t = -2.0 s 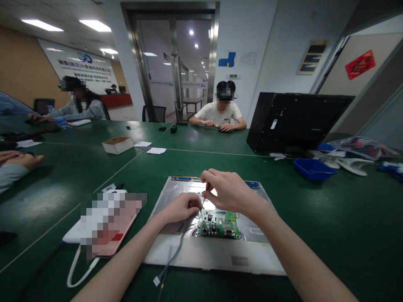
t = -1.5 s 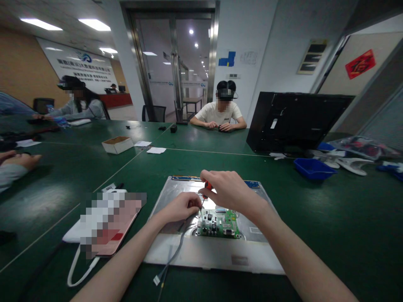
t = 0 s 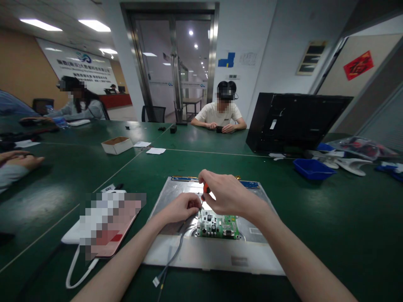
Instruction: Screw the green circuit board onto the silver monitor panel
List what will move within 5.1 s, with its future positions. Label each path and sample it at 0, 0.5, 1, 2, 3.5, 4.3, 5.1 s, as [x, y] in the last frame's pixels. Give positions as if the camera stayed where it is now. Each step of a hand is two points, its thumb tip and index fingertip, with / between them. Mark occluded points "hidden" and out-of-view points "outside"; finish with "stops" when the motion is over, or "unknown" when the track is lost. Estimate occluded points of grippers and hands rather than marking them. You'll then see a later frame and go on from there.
right hand: [207, 196]/[203, 187] [206, 193]/[206, 185] [204, 191]/[207, 184] [205, 192]/[206, 188] [204, 193]/[203, 186] [200, 188]/[209, 188] [205, 189]/[208, 184]

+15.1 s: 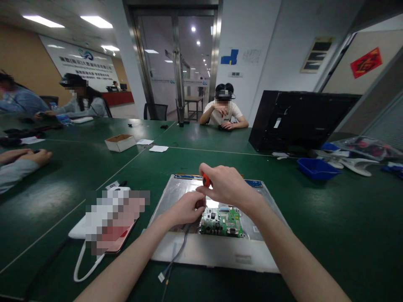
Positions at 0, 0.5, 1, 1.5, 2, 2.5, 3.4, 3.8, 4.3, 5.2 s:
right hand: [201, 187]/[204, 178] [201, 186]/[205, 179] [200, 184]/[205, 176] [203, 183]/[205, 177] [204, 182]/[206, 176] [205, 184]/[206, 177] [209, 184]/[206, 176] [209, 184]/[206, 177] [209, 185]/[204, 178] [205, 183]/[205, 175]

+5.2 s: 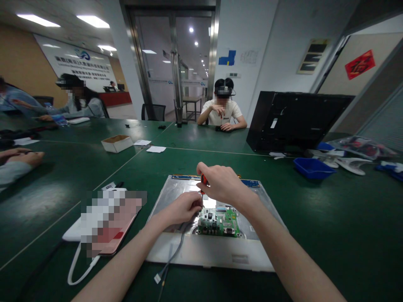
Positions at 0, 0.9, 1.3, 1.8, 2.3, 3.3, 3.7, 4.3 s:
orange-handled screwdriver: [204, 182] [204, 181] [205, 181] [207, 177] [211, 175] [217, 186] [229, 194] [223, 197]
left hand: [199, 208]/[202, 209] [199, 208]/[202, 209] [198, 209]/[201, 209] [193, 202]/[200, 201] [195, 199]/[201, 193] [194, 230]/[198, 233] stops
right hand: [201, 183]/[202, 175] [202, 182]/[202, 175] [202, 181]/[201, 174] [205, 178]/[205, 170] [208, 176]/[209, 168] [213, 189]/[213, 179] [224, 199]/[224, 188] [216, 204]/[216, 194]

